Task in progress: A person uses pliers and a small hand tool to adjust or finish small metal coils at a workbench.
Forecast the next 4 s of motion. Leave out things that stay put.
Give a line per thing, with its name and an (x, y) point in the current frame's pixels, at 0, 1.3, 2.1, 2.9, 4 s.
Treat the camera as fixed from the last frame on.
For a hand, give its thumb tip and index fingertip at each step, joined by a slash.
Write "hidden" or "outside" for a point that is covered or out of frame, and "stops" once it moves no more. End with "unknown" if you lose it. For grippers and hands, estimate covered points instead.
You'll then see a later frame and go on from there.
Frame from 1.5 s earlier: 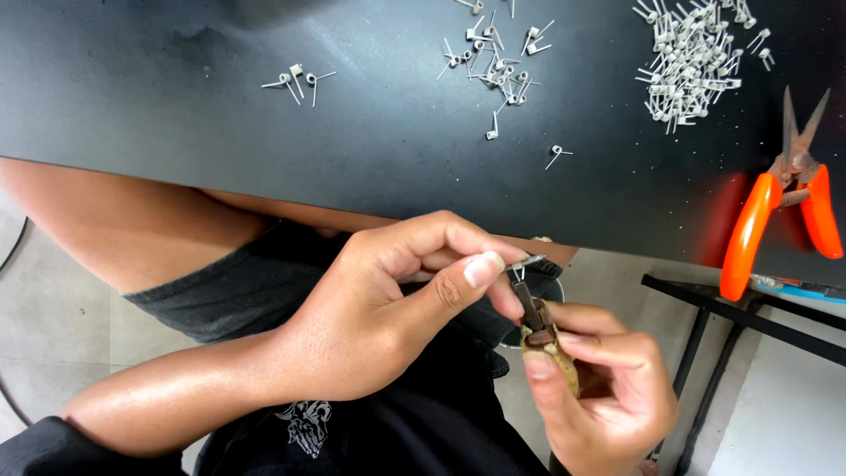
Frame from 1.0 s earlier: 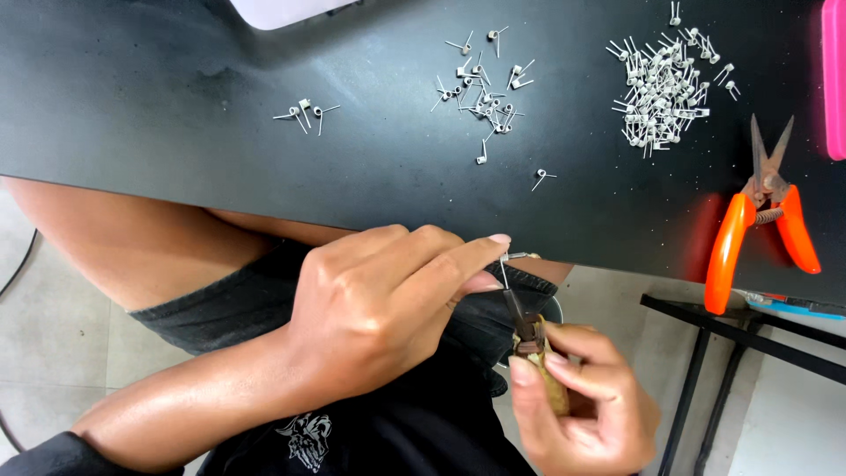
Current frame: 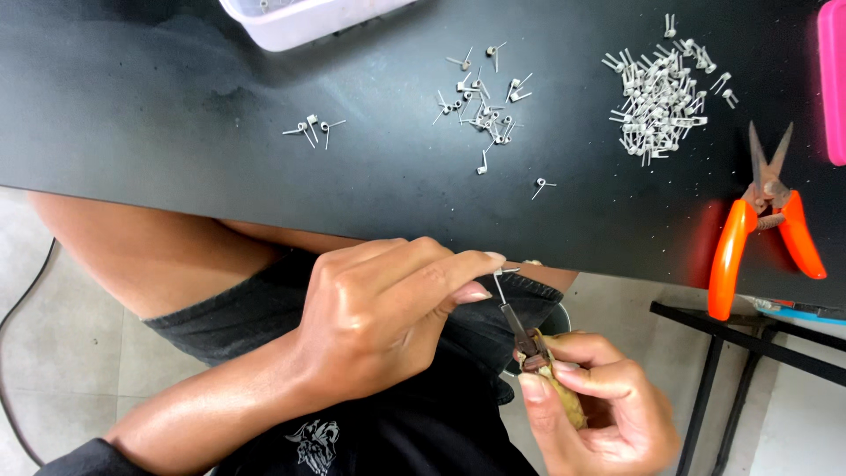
small red-and-black screwdriver: (506, 271) (528, 296) (529, 295) (529, 291) (512, 293)
small metal coil: (498, 272) (518, 294) stops
left hand: (474, 267)/(493, 262) (506, 320)/(500, 294) (503, 318)/(500, 296) (504, 315)/(504, 294) (491, 285)/(519, 292)
right hand: (525, 377)/(556, 381) (546, 375)/(579, 373) (544, 375)/(579, 374) stops

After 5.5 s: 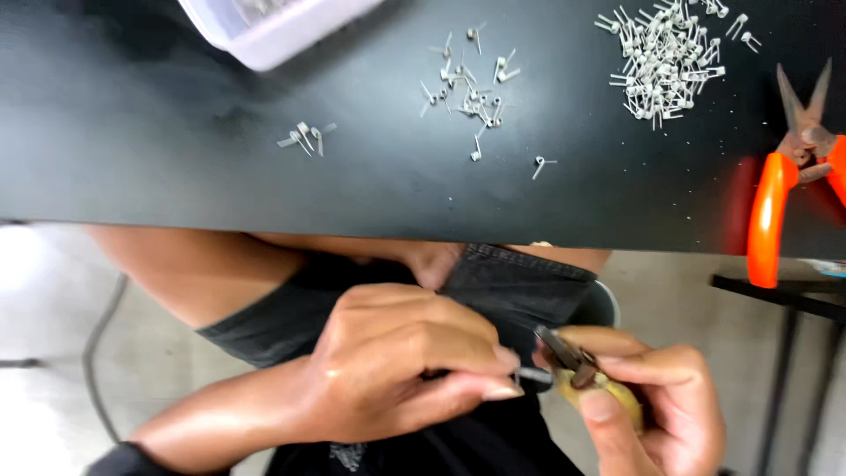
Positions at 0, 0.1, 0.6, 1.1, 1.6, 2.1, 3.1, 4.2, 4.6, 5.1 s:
pliers with yellowish wrapped handles: (582, 374) (577, 379) (518, 383) (527, 386) (554, 382) (543, 362) (540, 357) (542, 352) (554, 367) (568, 430)
small red-and-black screwdriver: (526, 374) (520, 389) (463, 370) (469, 387) (444, 340) (418, 344) (419, 295) (433, 294) (423, 316) (465, 372)
small metal coil: (517, 376) (507, 389) (471, 398) (460, 374) (486, 378) (467, 380) (503, 307) (506, 299) (513, 330) (508, 445)
left hand: (506, 389)/(504, 356) (498, 390)/(498, 371) (451, 380)/(456, 378) (439, 355)/(451, 368) (464, 357)/(474, 363) (469, 363)/(459, 378) (474, 293)/(473, 307) (488, 293)/(481, 302) (482, 327)/(483, 328) (501, 447)/(515, 387)
right hand: (592, 395)/(608, 377) (594, 401)/(611, 377) (535, 400)/(508, 334) (547, 392)/(512, 346) (557, 402)/(539, 361) (557, 373)/(573, 370) (542, 377)/(571, 370) (545, 370)/(573, 365) (569, 381)/(584, 383) (536, 454)/(633, 475)

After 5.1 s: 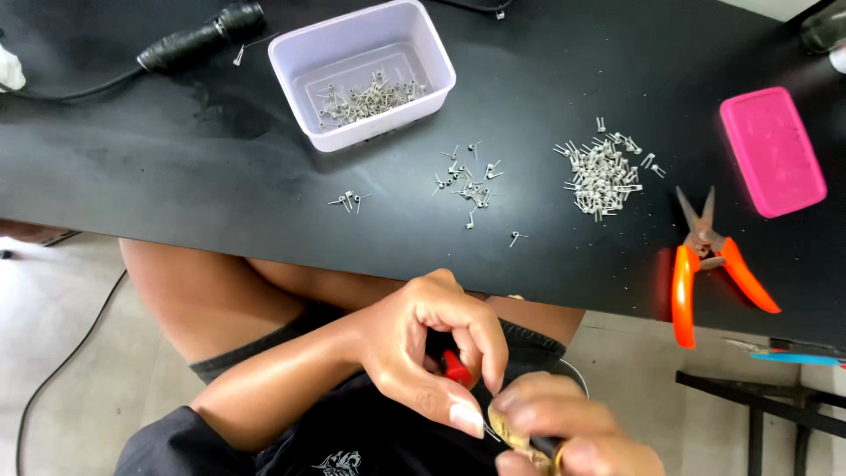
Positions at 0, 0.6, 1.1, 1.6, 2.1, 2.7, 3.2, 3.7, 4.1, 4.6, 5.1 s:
pliers with yellowish wrapped handles: (531, 439) (540, 463) (566, 443) (560, 421) (542, 388) (498, 388) stops
small red-and-black screwdriver: (456, 369) (439, 359) (449, 349) (449, 343) (427, 355) (452, 327) (542, 252) (555, 251) (556, 249) (559, 246) (509, 254)
orange-handled snips: (705, 247) (705, 247) (705, 247) (705, 247) (705, 247) (706, 247) (627, 310) (598, 314) (601, 314) (603, 314) (699, 255)
small metal coil: (485, 424) (489, 406) (491, 413) (492, 391) (481, 405) (518, 363) (597, 263) (609, 260) (612, 263) (618, 262) (523, 261)
left hand: (480, 421)/(492, 385) (481, 417)/(496, 390) (476, 383)/(499, 392) (476, 375)/(501, 373) (470, 390)/(488, 383) (512, 351)/(519, 350) (603, 249)/(612, 254) (605, 239)/(621, 247) (609, 237)/(621, 248) (615, 240)/(623, 248) (486, 252)/(514, 254)
right hand: (506, 459)/(576, 459) (510, 436)/(558, 464) (530, 432)/(553, 417) (514, 409)/(545, 393) (502, 388)/(515, 364) (700, 280)/(730, 256) (657, 349)/(657, 283) (606, 355)/(626, 296) (609, 354)/(629, 295) (614, 355)/(633, 294) (679, 261)/(750, 221)

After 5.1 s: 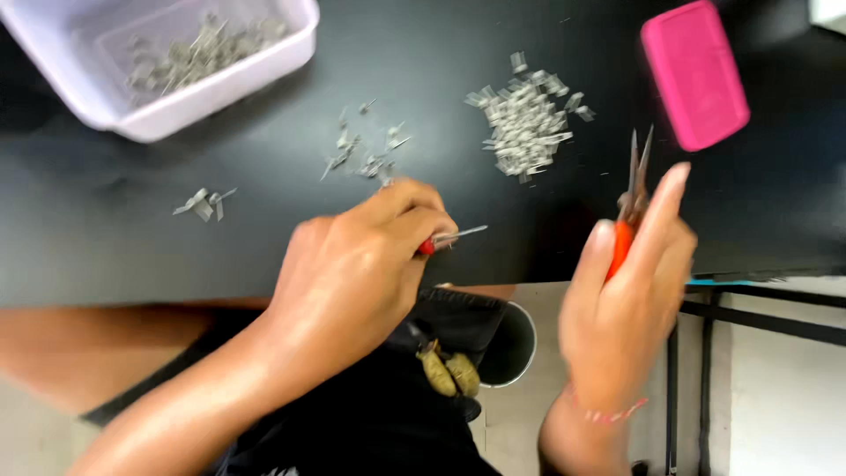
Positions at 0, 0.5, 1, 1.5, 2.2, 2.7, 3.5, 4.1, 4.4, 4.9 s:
pliers with yellowish wrapped handles: (439, 360) (439, 360) (439, 360) (439, 360) (439, 360) (439, 360) (428, 360) (480, 369) (464, 364) (457, 374)
small red-and-black screwdriver: (427, 246) (383, 269) (374, 369) (398, 367) (390, 361) (372, 388) (422, 323) (426, 310) (343, 329) (359, 327)
orange-handled snips: (631, 214) (615, 199) stops
small metal coil: (448, 242) (426, 239) (428, 246) (444, 252) hidden hidden hidden hidden hidden hidden
small metal coil: (435, 220) (435, 220) (435, 220) (435, 220) (464, 288) (475, 358) (436, 318) (430, 306) (422, 303) (419, 305)
left hand: (399, 246)/(433, 245) (407, 235)/(414, 218) (408, 371)/(418, 377) (423, 368)/(436, 368) (435, 358)/(440, 357) (407, 383)/(414, 379) (419, 308)/(432, 334) (407, 318)/(414, 321) (394, 317)/(406, 315) (406, 319)/(402, 261)
right hand: (612, 227)/(684, 178) (541, 266)/(525, 246) (466, 279)/(447, 268) (462, 278)/(444, 262) (471, 282)/(465, 286) (484, 365)/(472, 351) (420, 372)/(431, 335) (486, 389)/(501, 358) (472, 387)/(493, 373) (455, 393)/(480, 389)

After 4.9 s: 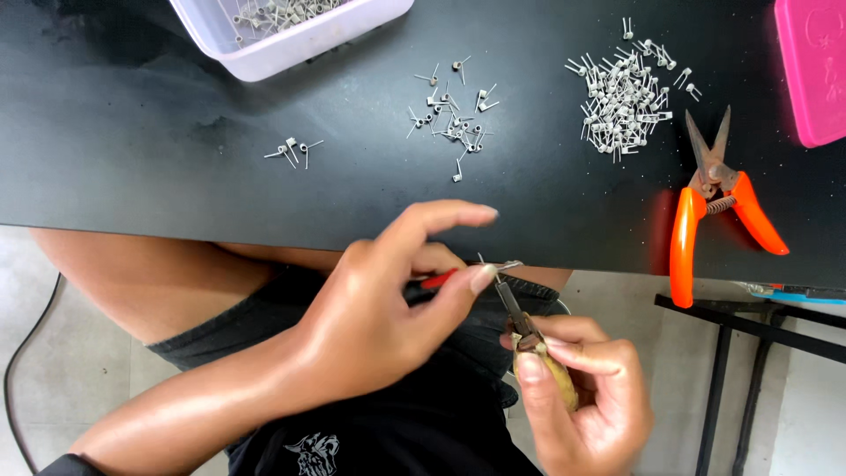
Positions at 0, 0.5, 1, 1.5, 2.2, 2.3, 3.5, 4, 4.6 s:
small red-and-black screwdriver: (436, 280) (415, 291) (502, 267) (504, 261) (514, 270) (509, 266) (510, 262) (443, 287) (422, 280)
small metal coil: (494, 268) (491, 282) (497, 276) (498, 271) (509, 279) (506, 275) (504, 267) (504, 276) (493, 268)
left hand: (485, 278)/(487, 218) (464, 286)/(475, 283) (472, 285)/(494, 280) (469, 273)/(495, 274) (482, 280)/(506, 280) (477, 276)/(501, 276) (485, 260)/(495, 252) (484, 273)/(496, 261) (463, 259)/(483, 254)
right hand: (524, 361)/(549, 361) (538, 360)/(554, 348) (528, 361)/(550, 356) (536, 354)/(558, 355) (544, 362)/(562, 352) (546, 360)/(566, 352) (524, 367)/(558, 372) (534, 377)/(565, 378) (530, 370)/(560, 374)

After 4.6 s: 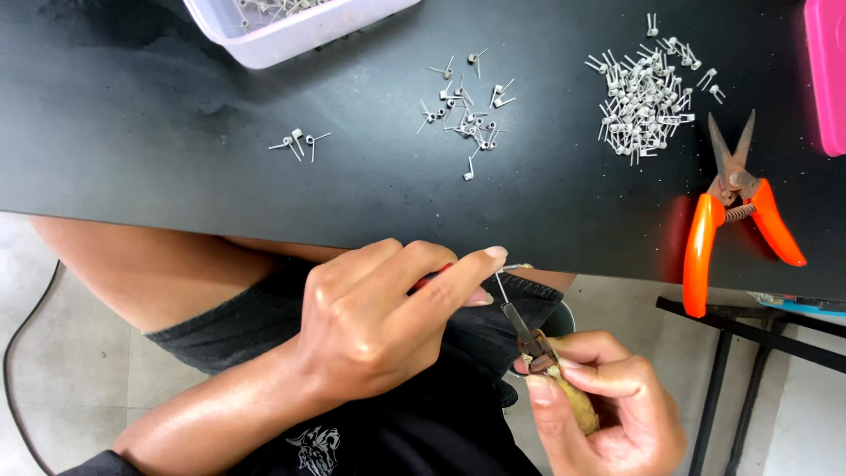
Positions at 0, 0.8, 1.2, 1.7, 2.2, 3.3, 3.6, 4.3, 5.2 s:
pliers with yellowish wrapped handles: (539, 360) (553, 365) (546, 347) (554, 358) (549, 347) (542, 350) (545, 349) (544, 357) (552, 381)
small red-and-black screwdriver: (426, 282) (465, 310) (472, 314) (462, 313) (450, 304) (456, 298) (510, 286) (449, 299) (440, 323)
small metal coil: (498, 270) (517, 306) (510, 292) (520, 297) (515, 290) (509, 287) (514, 287) (513, 295) (502, 321)
left hand: (469, 261)/(490, 257) (507, 319)/(511, 295) (483, 285)/(522, 300) (490, 315)/(517, 284) (493, 301)/(492, 256) (487, 294)/(503, 271) (492, 285)/(508, 269) (497, 292)/(506, 250) (490, 335)/(488, 317)
right hand: (534, 377)/(565, 382) (552, 386)/(583, 381) (546, 365)/(577, 363) (553, 376)/(582, 371) (547, 367)/(581, 363) (536, 370)/(568, 367) (541, 369)/(575, 365) (539, 375)/(575, 376) (561, 399)/(585, 394)

